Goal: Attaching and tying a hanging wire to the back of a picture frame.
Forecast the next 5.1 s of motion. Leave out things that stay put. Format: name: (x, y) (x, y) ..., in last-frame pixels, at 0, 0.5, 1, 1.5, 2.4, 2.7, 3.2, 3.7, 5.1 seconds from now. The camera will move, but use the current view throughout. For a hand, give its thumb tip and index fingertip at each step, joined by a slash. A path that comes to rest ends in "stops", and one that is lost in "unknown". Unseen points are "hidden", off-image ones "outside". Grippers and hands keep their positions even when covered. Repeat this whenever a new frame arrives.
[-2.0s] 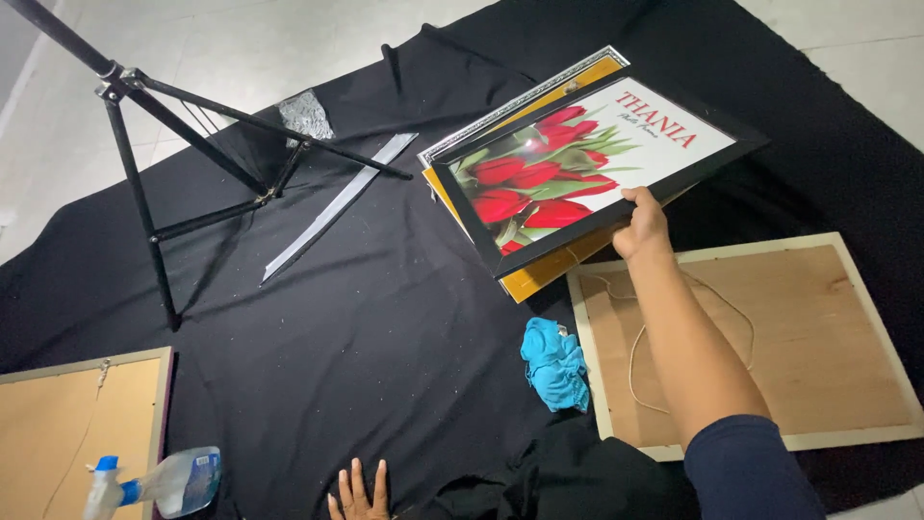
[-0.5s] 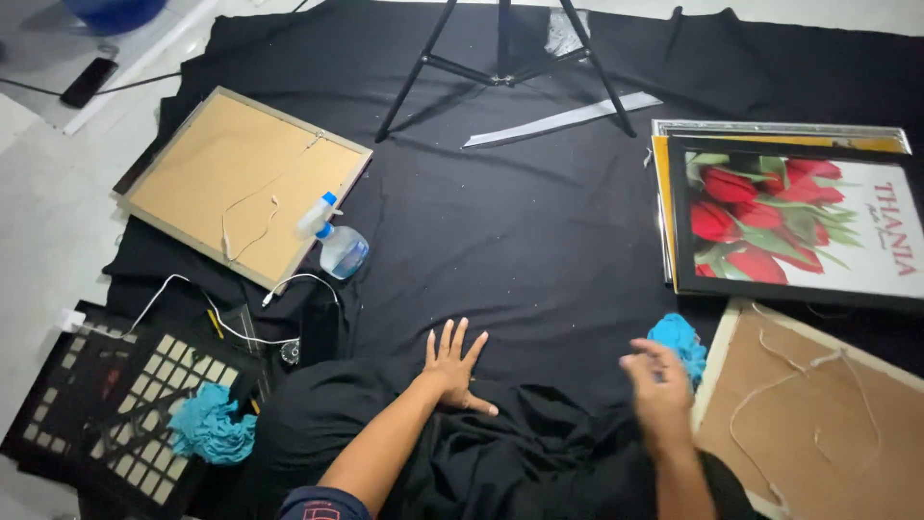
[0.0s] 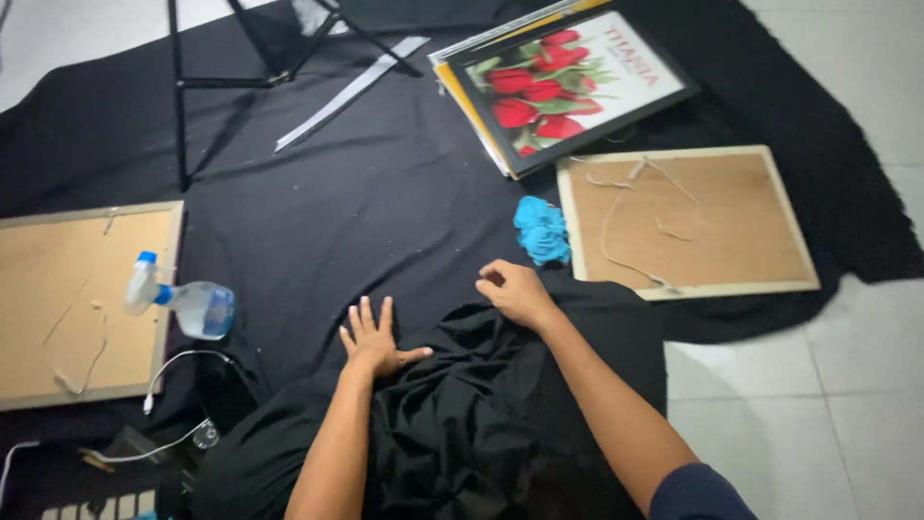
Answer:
cream picture frame with plywood back: (684, 222) (684, 222) (684, 222) (684, 222) (684, 222) (684, 222) (697, 237) (684, 239) (748, 202)
white hanging cord: (635, 202) (635, 202) (635, 202) (635, 202) (635, 202) (635, 202) (635, 202) (635, 202) (690, 179)
left hand: (428, 353)/(384, 299) (416, 328)/(369, 290) (395, 328)/(356, 298) (415, 329)/(389, 301) (521, 356)/(488, 320) (624, 266)/(579, 240) (633, 255)/(587, 251) (624, 259)/(582, 262) (610, 223)/(588, 202)
right hand: (483, 287)/(484, 277) (480, 291)/(479, 284) (483, 285)/(484, 282) (506, 294)/(510, 291) (667, 278)/(643, 263) (740, 311)/(703, 301) (774, 293)/(772, 301) (793, 267)/(811, 271) (889, 250)/(870, 241)

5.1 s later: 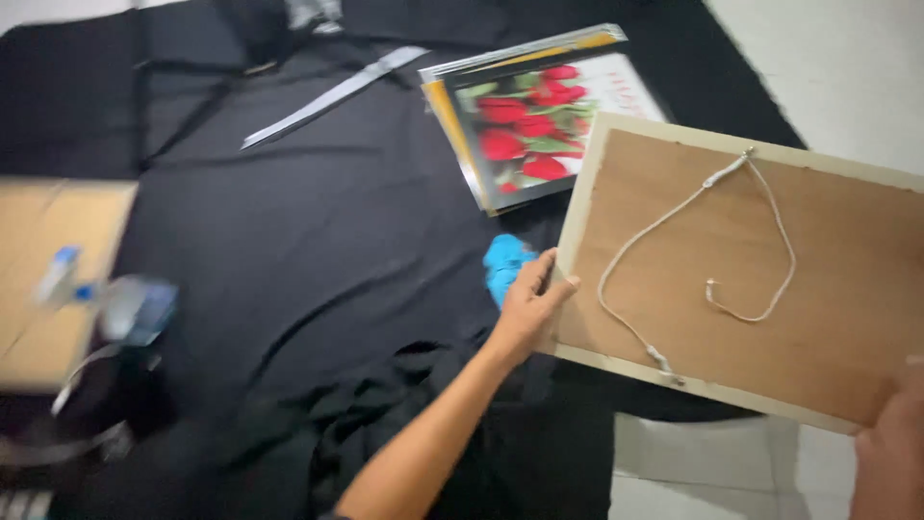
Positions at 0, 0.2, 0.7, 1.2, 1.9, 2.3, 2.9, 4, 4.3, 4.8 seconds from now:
cream picture frame with plywood back: (744, 274) (609, 248) (359, 286) (348, 295) (363, 263) (378, 253) (327, 253) stops
white hanging cord: (679, 243) (536, 231) (327, 280) (328, 297) (340, 269) (344, 257) (353, 237) (379, 243) stops
left hand: (576, 284)/(560, 252) (442, 292)/(424, 267) (217, 332)/(227, 330) (222, 322)/(233, 336) (264, 308)/(246, 313) (321, 327)/(325, 303) (361, 318)/(360, 311) (376, 329)/(380, 323) (367, 329)/(370, 328) (367, 330)/(369, 326)
right hand: (898, 357)/(879, 339) (762, 291)/(755, 302) (501, 276)/(509, 287) (480, 294)/(486, 306) (473, 275)/(505, 269) (483, 263)/(507, 250) (376, 331)/(377, 318) (386, 316)/(387, 312) (387, 316)/(390, 315) (380, 321)/(383, 319)

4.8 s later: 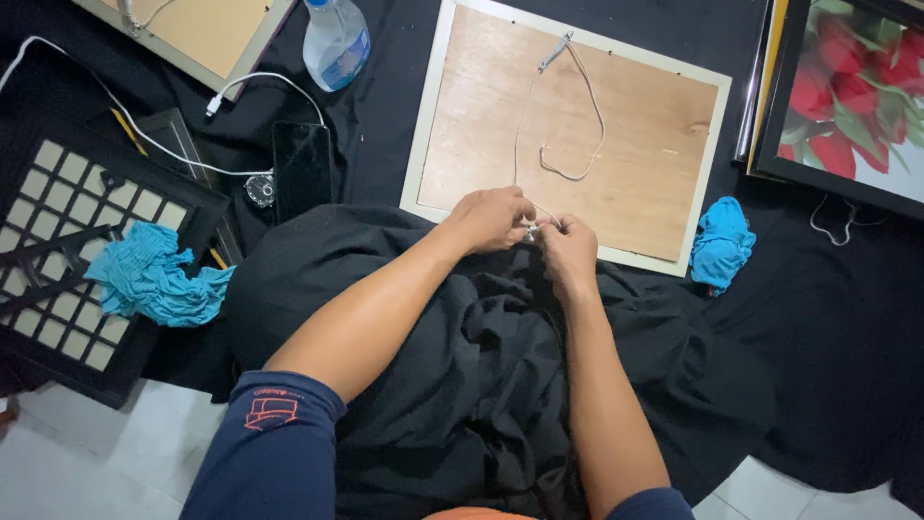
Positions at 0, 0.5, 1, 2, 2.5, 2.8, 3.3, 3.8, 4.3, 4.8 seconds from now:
right hand: (540, 230)/(539, 228) (542, 226)/(540, 228) (542, 225)/(541, 226) (536, 216)/(532, 223) (541, 211)/(537, 222) (544, 209)/(537, 221) (541, 211)/(536, 217) (546, 204)/(539, 217) stops

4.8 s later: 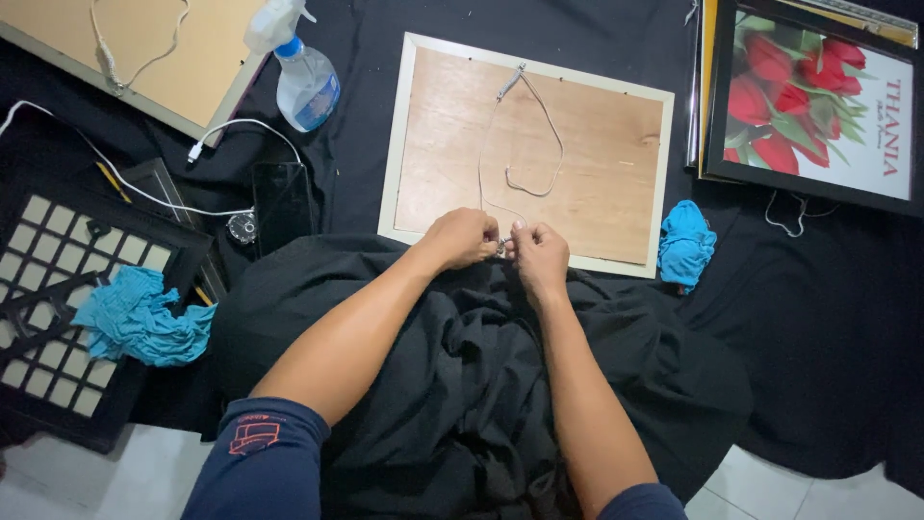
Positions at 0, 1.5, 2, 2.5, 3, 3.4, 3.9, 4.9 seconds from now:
left hand: (493, 245)/(492, 244) (493, 253)/(494, 243) (493, 237)/(489, 239) (490, 227)/(488, 235) (493, 229)/(491, 233) (489, 223)/(487, 230) stops
right hand: (519, 224)/(514, 240) (520, 218)/(515, 227) (494, 247)/(500, 241) (507, 243)/(507, 238) (483, 251)/(486, 245) (496, 241)/(493, 236) (489, 246)/(495, 248) (504, 239)/(511, 233)

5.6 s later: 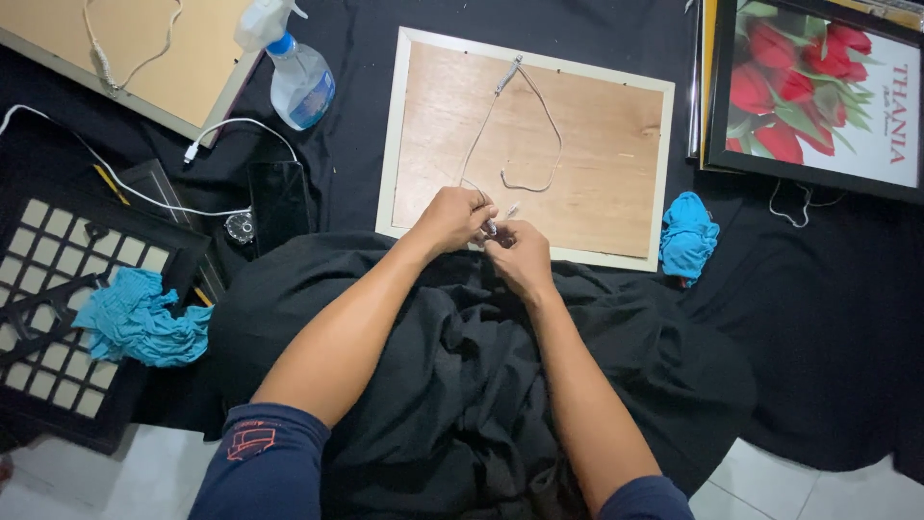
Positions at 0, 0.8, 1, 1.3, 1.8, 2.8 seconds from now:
right hand: (486, 243)/(488, 232) (507, 235)/(507, 230) (528, 230)/(528, 226) (515, 224)/(541, 192) (501, 227)/(504, 222) (498, 236)/(499, 232)

